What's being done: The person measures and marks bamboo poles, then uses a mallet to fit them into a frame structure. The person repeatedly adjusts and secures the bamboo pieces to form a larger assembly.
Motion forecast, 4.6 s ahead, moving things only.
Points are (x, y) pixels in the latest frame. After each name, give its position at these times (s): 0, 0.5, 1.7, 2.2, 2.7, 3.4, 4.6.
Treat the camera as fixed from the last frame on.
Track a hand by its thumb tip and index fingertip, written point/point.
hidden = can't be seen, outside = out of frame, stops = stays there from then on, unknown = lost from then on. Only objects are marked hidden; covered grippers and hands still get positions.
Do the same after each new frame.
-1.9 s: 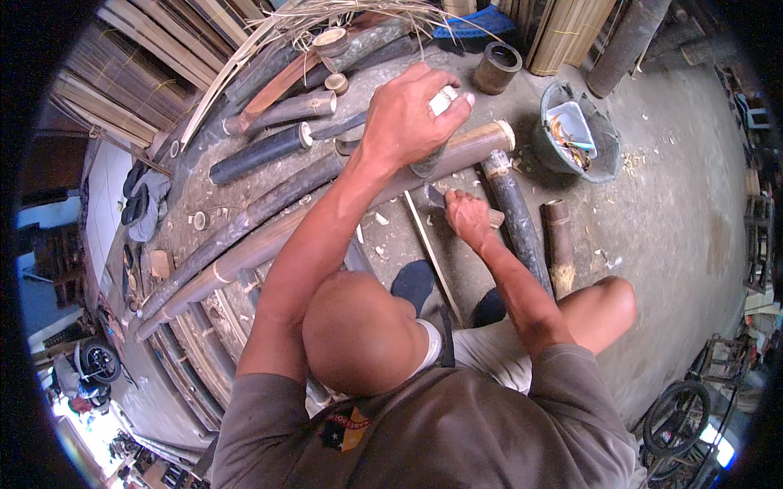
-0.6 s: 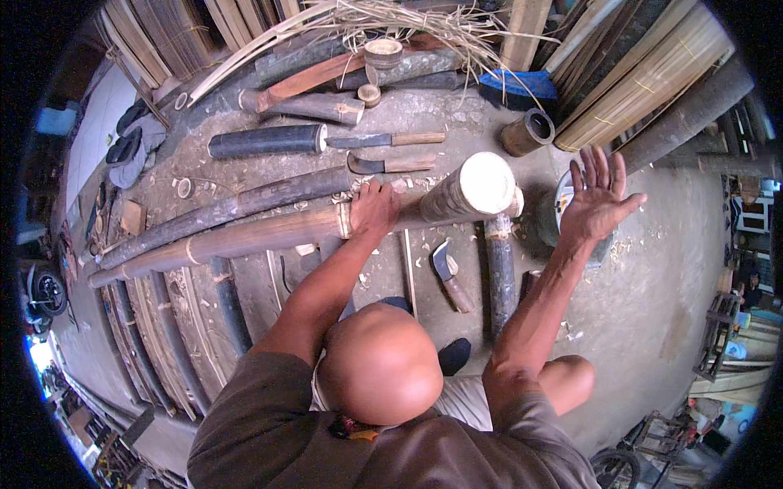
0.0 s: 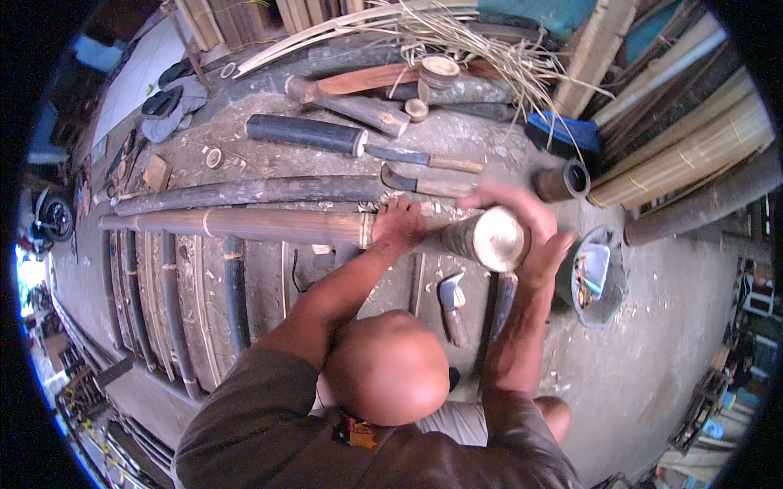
short mottled bamboo post: (477, 238) (510, 248) (489, 247) (544, 246) (533, 175) (504, 164) (510, 171)
right hand: (579, 242)/(478, 189) (621, 227)/(551, 216) (580, 207)/(527, 206) (694, 268)/(648, 229) (604, 228)/(588, 212) (538, 214)/(557, 202) (531, 344)/(541, 328)

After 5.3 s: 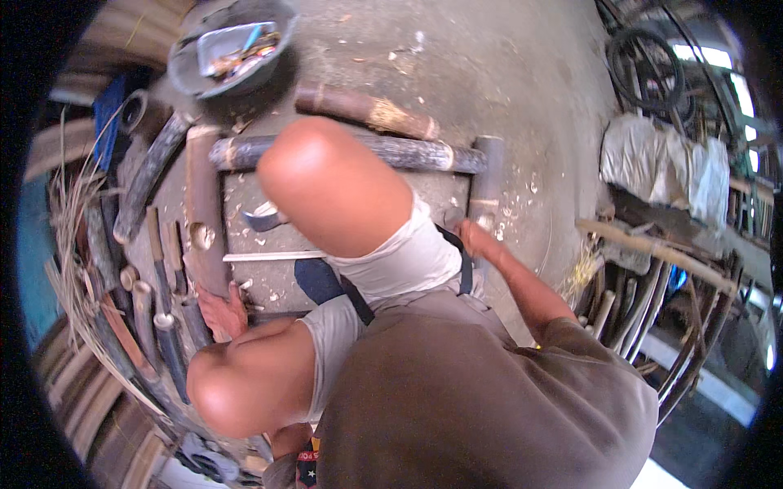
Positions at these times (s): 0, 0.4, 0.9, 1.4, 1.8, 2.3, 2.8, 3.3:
left hand: (232, 282)/(195, 282) (216, 305)/(184, 304) (224, 328)/(197, 325) (236, 331)/(213, 324) (261, 331)/(240, 325) (289, 311)/(269, 305) (274, 276)/(269, 282) (297, 320)/(284, 330)
right hand: (446, 238)/(448, 228) (425, 272)/(424, 269) (421, 239)/(422, 232) (380, 207)/(377, 203) (393, 124)/(379, 123) (339, 123)/(340, 91) (412, 175)/(395, 130) (438, 202)/(425, 166)

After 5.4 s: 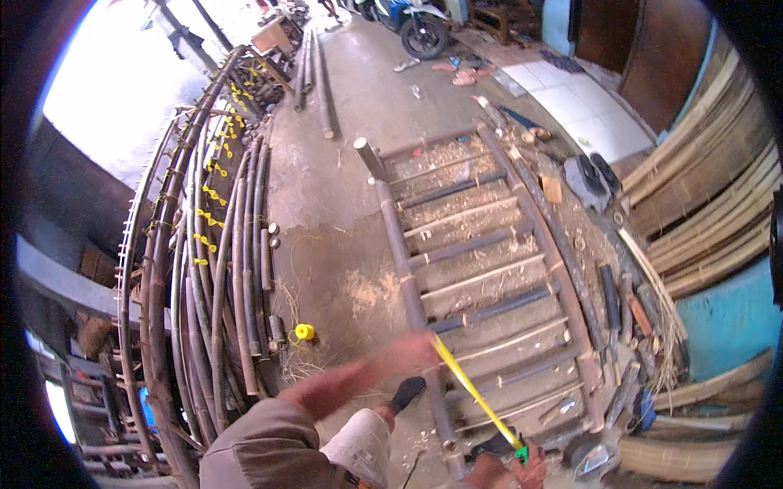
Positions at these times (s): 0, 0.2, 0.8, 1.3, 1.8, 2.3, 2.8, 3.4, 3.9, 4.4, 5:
green and black tape measure with yellow tape: (521, 452) (496, 462) (427, 471) (431, 416) (429, 416) (429, 414) (426, 412) (436, 436) (448, 443) stops
left hand: (435, 361)/(437, 349) (335, 264)/(341, 264) (385, 345)/(389, 346) (396, 296)/(397, 296) (390, 271)/(392, 271) (391, 262)/(392, 264) (392, 260)/(392, 263) (364, 315)/(363, 317) (338, 342)/(336, 342) stops
right hand: (505, 460)/(527, 441) (493, 470)/(502, 459) (418, 477)/(432, 467) (431, 428)/(439, 421) (434, 426)/(444, 421) (432, 418)/(440, 414) (430, 418)/(439, 413) (431, 435)/(441, 434) (443, 442)/(451, 447) stops

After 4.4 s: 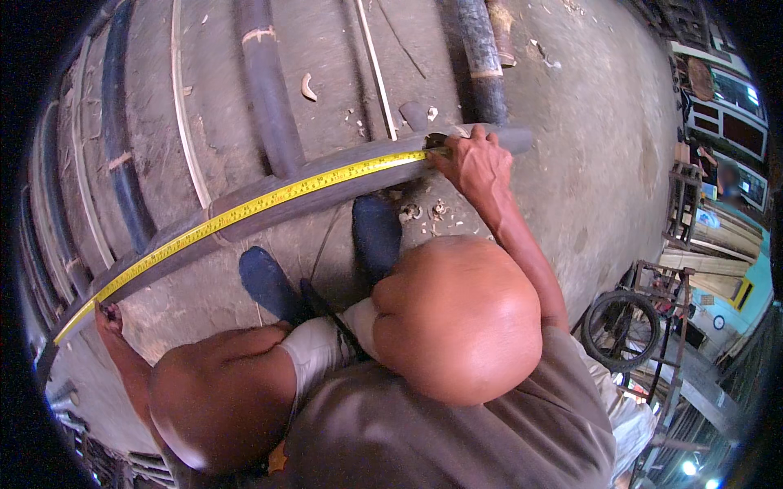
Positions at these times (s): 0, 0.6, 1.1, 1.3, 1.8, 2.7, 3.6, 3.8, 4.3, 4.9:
green and black tape measure with yellow tape: (438, 149) (441, 147) (438, 146) (441, 149) (443, 153) (332, 192) (199, 354) (64, 340) (91, 101) hidden
left hand: (234, 373)/(235, 373) (243, 374)/(243, 372) (256, 378)/(258, 377) (263, 380)/(266, 379) (229, 338)/(229, 332) (114, 290)/(112, 283) (131, 331)/(197, 239) unknown
right hand: (434, 158)/(451, 145) (438, 157)/(452, 143) (436, 157)/(449, 142) (440, 158)/(452, 143) (440, 163)/(439, 142) (328, 209)/(318, 181) (204, 239)/(210, 300) unknown

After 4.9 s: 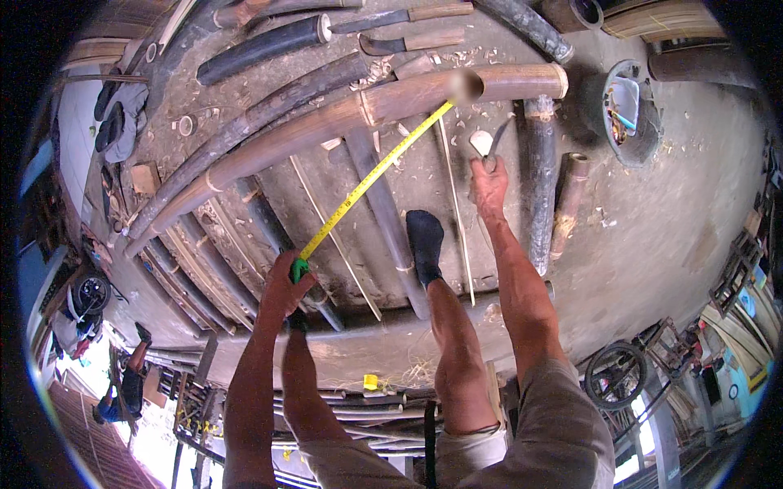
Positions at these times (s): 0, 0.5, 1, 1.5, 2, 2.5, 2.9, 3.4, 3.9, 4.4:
short broad-bladed knife with wooden handle: (487, 152) (465, 98) (478, 99) (484, 99) (489, 103) (492, 95) (371, 119) (257, 146) (265, 141) (285, 139)
green and black tape measure with yellow tape: (298, 269) (273, 242) (264, 187) (276, 172) (247, 176) (206, 198) (211, 191) (237, 173) (169, 246) (137, 258)
left hand: (312, 276)/(297, 253) (287, 253)/(281, 233) (270, 198)/(272, 191) (282, 184)/(284, 174) (254, 187)/(262, 156) (219, 207)/(218, 177) (225, 204)/(224, 174) (236, 187)/(243, 167) (170, 256)/(164, 239) (146, 264)/(145, 251)
right hand: (472, 161)/(480, 159) (449, 105)/(463, 94) (462, 87)/(467, 90) (470, 88)/(474, 93) (475, 87)/(478, 93) (472, 83)/(480, 88) (347, 117)/(359, 109) (247, 162)/(268, 145) (250, 159)/(276, 136) (273, 157)/(292, 134)

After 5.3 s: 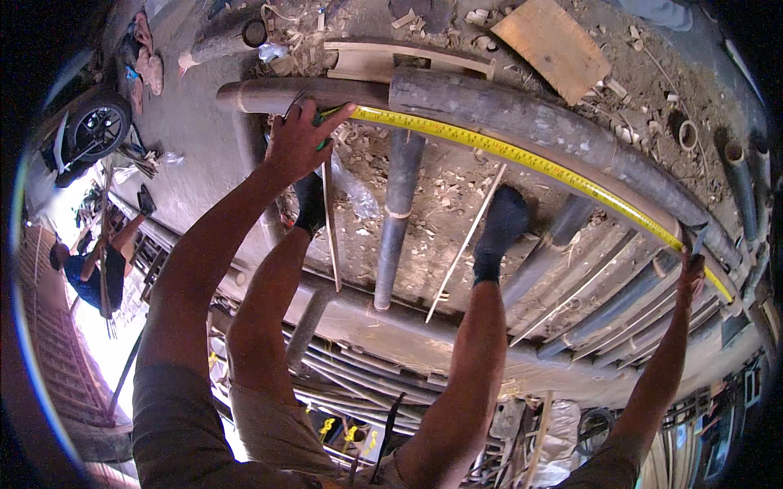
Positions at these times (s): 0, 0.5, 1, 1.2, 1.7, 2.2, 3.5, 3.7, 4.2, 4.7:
short broad-bladed knife with wooden handle: (695, 247) (463, 207) (398, 144) (404, 143) (404, 143) (336, 157) (338, 129) (337, 129) (336, 127) (317, 126)
green and black tape measure with yellow tape: (321, 125) (329, 121) (331, 119) (275, 120) (261, 106) (264, 105) stops
left hand: (327, 144)/(353, 106) (335, 150)/(364, 108) (336, 146)/(360, 109) (286, 135)/(300, 100) (272, 127)/(285, 95) stops
right hand: (686, 250)/(692, 259) (463, 216)/(465, 185) (402, 161)/(408, 113) (407, 160)/(413, 112) (403, 153)/(408, 112) (316, 161)/(329, 163) (325, 140)/(331, 140) (324, 138)/(331, 142) (319, 139)/(327, 136) (302, 138)/(309, 143)

